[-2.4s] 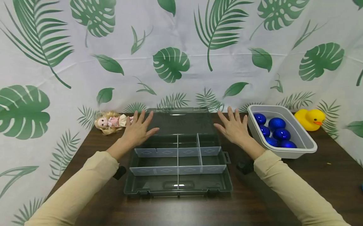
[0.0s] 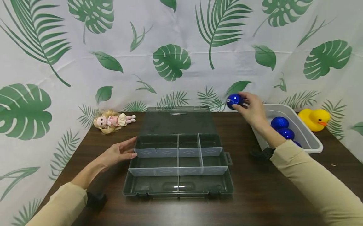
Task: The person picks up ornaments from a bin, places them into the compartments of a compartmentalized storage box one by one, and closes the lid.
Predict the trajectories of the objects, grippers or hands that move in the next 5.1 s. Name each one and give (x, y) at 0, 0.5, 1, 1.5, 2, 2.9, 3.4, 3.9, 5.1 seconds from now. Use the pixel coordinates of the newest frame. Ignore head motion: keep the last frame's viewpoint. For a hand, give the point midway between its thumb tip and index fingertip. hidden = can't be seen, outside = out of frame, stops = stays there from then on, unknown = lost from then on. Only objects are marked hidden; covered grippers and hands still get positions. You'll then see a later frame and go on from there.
shiny blue ball ornament: (234, 102) (171, 130) (168, 141) (167, 146) stops
matte blue ball ornament: (280, 124) (280, 124) (280, 124) (280, 124) (280, 124) (279, 125) (276, 124) (276, 120) (191, 125)
right hand: (237, 101) (175, 127) (167, 140) (170, 142) (246, 106) (281, 120) (280, 120) (279, 117) (197, 124)

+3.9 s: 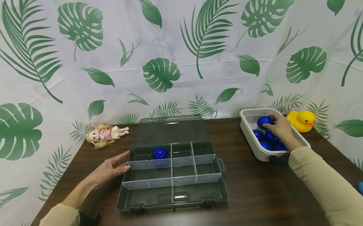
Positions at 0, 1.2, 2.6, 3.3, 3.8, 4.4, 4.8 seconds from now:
matte blue ball ornament: (265, 123) (182, 132) (182, 152) stops
shiny blue ball ornament: (258, 135) (258, 135) (258, 135) (258, 135) (258, 134) (259, 133) (258, 122)
right hand: (268, 120) (187, 130) (200, 130) (260, 127) (257, 131) (257, 131) (259, 118)

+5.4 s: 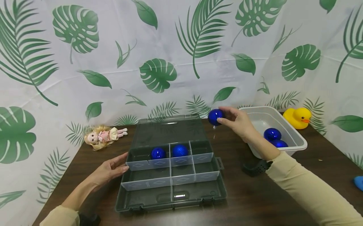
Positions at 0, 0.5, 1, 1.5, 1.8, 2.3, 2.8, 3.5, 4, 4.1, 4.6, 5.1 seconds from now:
shiny blue ball ornament: (216, 117) (198, 135) (198, 145) (198, 148) stops
shiny blue ball ornament: (272, 134) (272, 134) (272, 134) (272, 134) (272, 134) (272, 134) (272, 134) (270, 134) (266, 130) (265, 127) (234, 116) (183, 135)
right hand: (221, 113) (203, 132) (201, 141) (199, 145) (198, 148) (204, 139) (259, 118) (269, 129) (267, 126) (266, 122) (236, 114) (186, 131)

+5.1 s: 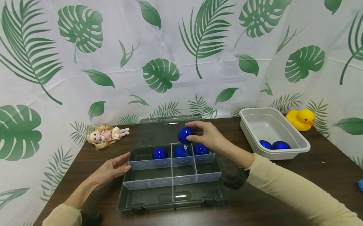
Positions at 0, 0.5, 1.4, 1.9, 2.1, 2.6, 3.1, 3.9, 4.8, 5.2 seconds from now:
shiny blue ball ornament: (185, 135) (159, 149) (158, 170) stops
matte blue ball ornament: (265, 145) (265, 145) (265, 145) (265, 145) (265, 145) (265, 145) (265, 145) (266, 144) (262, 121) (231, 124)
right hand: (189, 131) (161, 147) (158, 168) (163, 160) (181, 146) (252, 127) (263, 137) (262, 143) (266, 117) (234, 120)

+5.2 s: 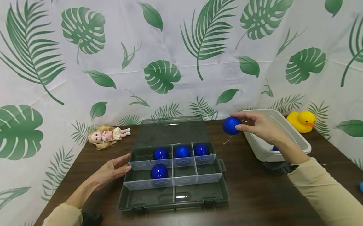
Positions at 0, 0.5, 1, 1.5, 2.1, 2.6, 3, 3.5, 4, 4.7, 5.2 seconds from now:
matte blue ball ornament: (232, 126) (199, 137) (186, 155) (185, 165) (186, 168) stops
right hand: (235, 121) (203, 132) (188, 150) (186, 160) (186, 165) (189, 160) (227, 134) (272, 133) (277, 138) (275, 144) (272, 141)

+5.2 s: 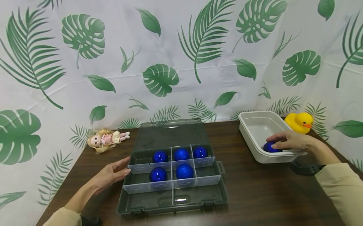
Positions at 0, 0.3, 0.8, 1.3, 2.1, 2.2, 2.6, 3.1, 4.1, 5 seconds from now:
satin blue ball ornament: (272, 148) (269, 136) (245, 128) (218, 148) (208, 165) (207, 165) (207, 168) stops
translucent gray storage box lid: (171, 133) (171, 133) (171, 133) (171, 133) (171, 133) (171, 133) (171, 133) (171, 133) (171, 133) (169, 124)
right hand: (270, 142) (270, 131) (249, 123) (221, 144) (210, 162) (210, 163) (209, 166) (212, 145) (208, 132) (208, 125)

